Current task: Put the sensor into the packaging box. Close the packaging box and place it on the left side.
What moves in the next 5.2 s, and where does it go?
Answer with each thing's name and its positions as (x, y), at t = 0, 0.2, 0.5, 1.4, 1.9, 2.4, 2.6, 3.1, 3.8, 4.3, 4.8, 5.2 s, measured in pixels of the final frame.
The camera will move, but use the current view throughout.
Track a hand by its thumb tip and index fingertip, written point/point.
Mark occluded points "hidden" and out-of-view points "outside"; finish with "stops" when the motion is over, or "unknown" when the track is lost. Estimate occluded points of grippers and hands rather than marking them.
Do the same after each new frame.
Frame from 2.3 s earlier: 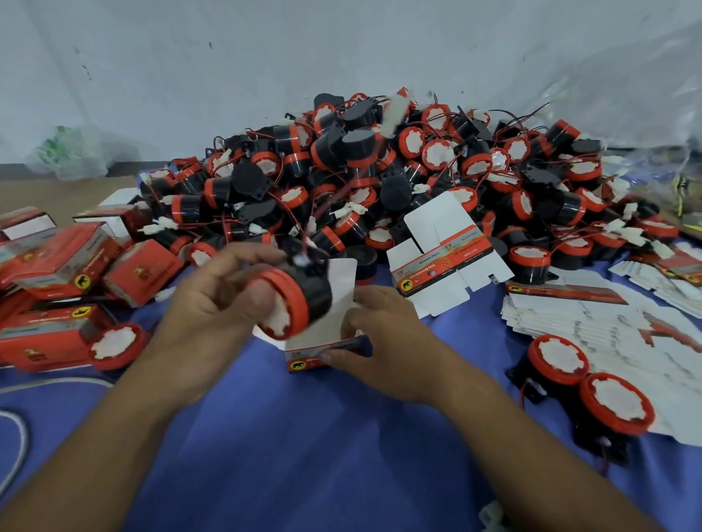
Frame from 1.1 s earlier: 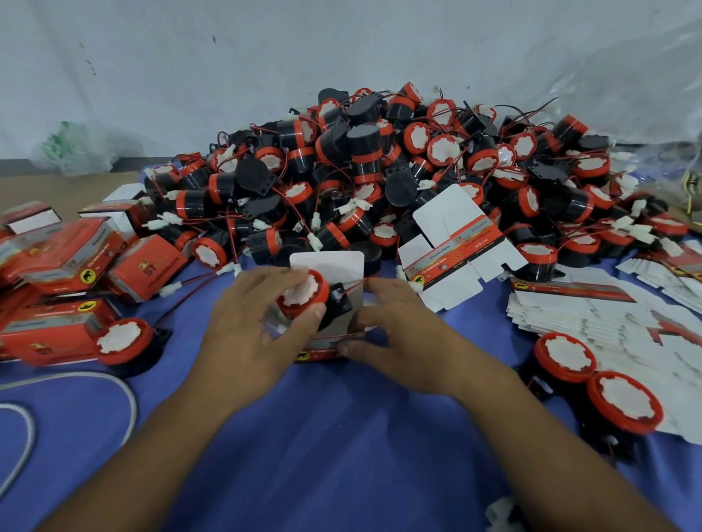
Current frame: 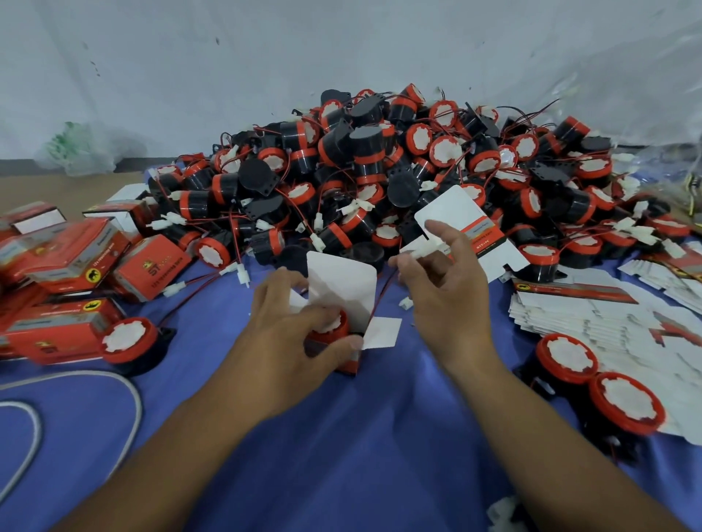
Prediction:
red and black round sensor: (330, 326) (334, 326) (330, 322) (338, 331) (338, 332) (331, 323) (331, 323) (335, 325) (355, 325) (363, 324) stops
red cardboard packaging box: (343, 329) (344, 327) (340, 330) (341, 333) (343, 331) (343, 336) (344, 338) (349, 339) (360, 338) (367, 338) (369, 336) (363, 333)
left hand: (355, 340)/(343, 322) (368, 344)/(340, 322) (367, 335)/(330, 323) (357, 350)/(322, 329) (344, 361)/(328, 322) (354, 344)/(340, 315) (352, 346)/(341, 319) (355, 350)/(345, 316) (350, 352)/(335, 328) (357, 340)/(360, 324) (352, 329)/(359, 327) (344, 324)/(348, 330)
right hand: (403, 255)/(423, 223) (391, 257)/(382, 238) (378, 264)/(376, 256) (352, 310)/(369, 320) (354, 329)/(377, 350) (355, 320)/(349, 308) (356, 317)/(342, 297) (354, 306)/(344, 304) (383, 306)/(365, 306) (383, 305)/(367, 306) (369, 300)/(403, 274) (373, 295)/(373, 297)

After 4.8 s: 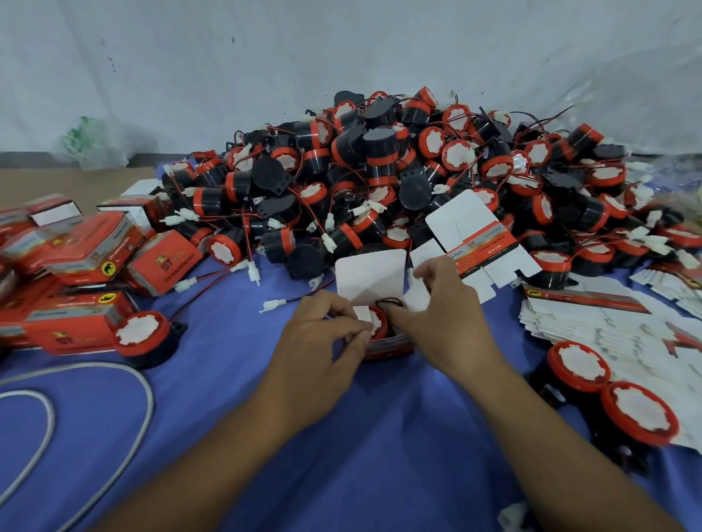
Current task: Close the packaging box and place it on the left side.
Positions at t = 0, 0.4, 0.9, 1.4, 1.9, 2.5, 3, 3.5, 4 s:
red cardboard packaging box: (380, 338) (374, 334) (371, 324) (372, 333) (371, 334) (373, 336) (372, 334) (367, 337) (365, 335)
left hand: (363, 329)/(369, 329) (356, 325)/(360, 331) (364, 333)/(368, 302) (360, 329)/(363, 302) (355, 318)/(363, 300) (361, 334)/(371, 310) (345, 332)/(359, 313) (345, 326)/(358, 324) (345, 331)/(361, 310)
right hand: (380, 302)/(415, 277) (384, 297)/(384, 298) (378, 330)/(369, 300) (381, 325)/(368, 300) (382, 316)/(364, 300) (381, 328)/(360, 310) (380, 320)/(360, 309) (372, 322)/(358, 306) (369, 326)/(354, 300)

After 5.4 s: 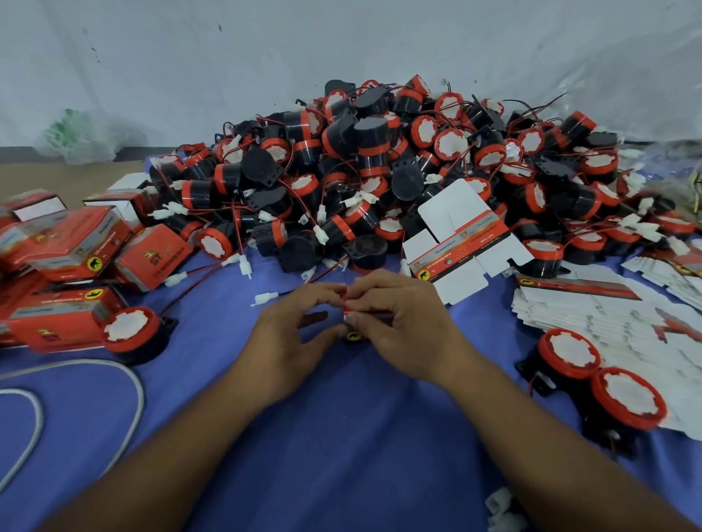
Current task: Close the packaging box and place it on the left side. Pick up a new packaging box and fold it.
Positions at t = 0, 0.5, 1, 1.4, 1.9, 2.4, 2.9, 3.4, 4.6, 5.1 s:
red cardboard packaging box: (355, 318) (360, 312) (374, 307) (358, 314) (341, 299) (46, 235) (57, 254) stops
red cardboard packaging box: (461, 243) (461, 243) (461, 243) (461, 243) (461, 243) (459, 244) (423, 209) (358, 282) (334, 291) (330, 297)
left hand: (346, 323)/(345, 303) (345, 318)/(346, 316) (360, 344)/(363, 285) (356, 333)/(349, 290) (342, 324)/(331, 275) (136, 253)/(111, 216) (272, 264)/(239, 205) (386, 344)/(362, 251) (344, 354)/(335, 246) (341, 314)/(307, 229)
right hand: (350, 312)/(344, 312) (357, 320)/(361, 323) (374, 304)/(367, 285) (360, 337)/(359, 291) (350, 325)/(353, 266) (477, 258)/(525, 224) (474, 229)/(472, 221) (368, 276)/(352, 248) (336, 332)/(353, 241) (350, 318)/(344, 250)

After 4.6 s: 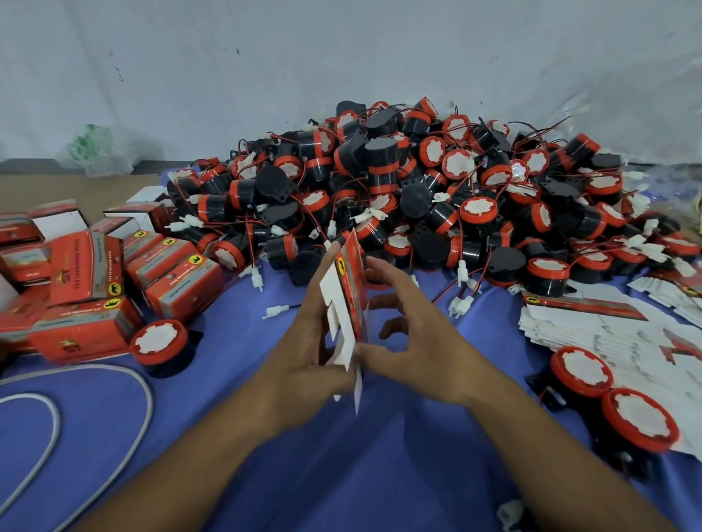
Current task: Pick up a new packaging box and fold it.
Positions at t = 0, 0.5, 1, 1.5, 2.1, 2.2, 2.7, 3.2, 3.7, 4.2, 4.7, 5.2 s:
red cardboard packaging box: (348, 307) (344, 312) (366, 313) (346, 314) (366, 313) (368, 323) (366, 316) (357, 313) (354, 306) (365, 334) (362, 352) (354, 309)
left hand: (355, 368)/(347, 262) (353, 329)/(321, 245) (348, 349)/(342, 254) (365, 327)/(332, 268) (351, 351)/(352, 267) (356, 355)/(352, 267) (367, 320)/(347, 270) (341, 305)/(341, 262) (336, 305)/(336, 265) (370, 349)/(351, 311) (372, 371)/(380, 297) (363, 324)/(345, 258)
right hand: (348, 346)/(365, 258) (360, 333)/(356, 266) (386, 291)/(382, 262) (352, 319)/(348, 269) (361, 328)/(358, 278) (363, 320)/(361, 278) (365, 302)/(371, 273) (369, 312)/(365, 271) (382, 316)/(365, 257) (379, 303)/(369, 275) (365, 291)/(352, 273) (356, 322)/(361, 249)

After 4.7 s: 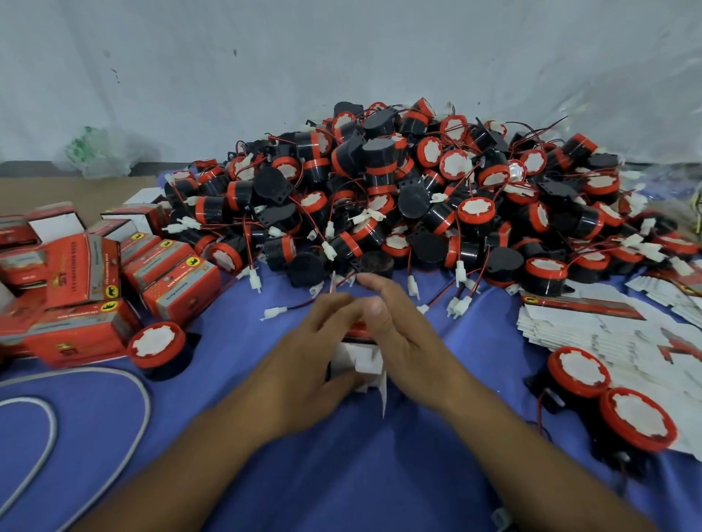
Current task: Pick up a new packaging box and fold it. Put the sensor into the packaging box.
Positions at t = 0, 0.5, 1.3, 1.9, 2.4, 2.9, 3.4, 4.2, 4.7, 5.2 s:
red cardboard packaging box: (360, 353) (350, 311) (351, 316) (350, 318) (351, 317) (349, 314) (357, 316) (360, 311) (367, 325) (363, 326)
left hand: (371, 372)/(378, 298) (360, 325)/(343, 259) (378, 353)/(349, 269) (369, 351)/(345, 266) (370, 352)/(345, 268) (372, 348)/(341, 268) (374, 350)/(350, 271) (340, 340)/(327, 308) (357, 350)/(333, 326) (342, 350)/(335, 313)
right hand: (363, 293)/(350, 275) (354, 323)/(359, 250) (356, 309)/(353, 248) (362, 308)/(360, 247) (351, 304)/(362, 241) (361, 296)/(362, 239) (380, 291)/(360, 267) (366, 323)/(377, 314) (409, 288)/(404, 293) (448, 308)/(432, 306)

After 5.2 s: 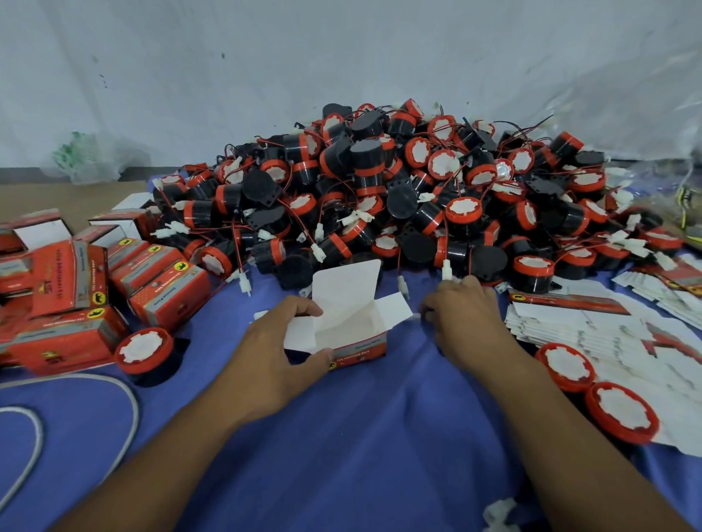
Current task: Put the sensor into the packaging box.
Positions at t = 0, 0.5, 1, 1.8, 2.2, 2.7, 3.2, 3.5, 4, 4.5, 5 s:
red cardboard packaging box: (351, 327) (345, 328) (342, 329) (352, 343) (352, 347) (360, 354) stops
red and black round sensor: (488, 262) (418, 369) (404, 345) (370, 313) (363, 330) (353, 335) (349, 345) stops
left hand: (331, 352)/(322, 315) (325, 350)/(319, 314) (321, 348)/(314, 312) (332, 360)/(327, 310) (340, 364)/(336, 305) (342, 367)/(341, 302) (344, 366)/(354, 313) (345, 364)/(352, 331) stops
right hand: (437, 308)/(422, 305) (457, 244)/(459, 245) (399, 374)/(382, 293) (393, 335)/(348, 301) (346, 330)/(356, 300) (364, 297)/(373, 301) (375, 329)/(381, 340) (371, 310)/(378, 309) (398, 283)/(390, 278) (373, 309)/(359, 302) (393, 336)/(388, 352)

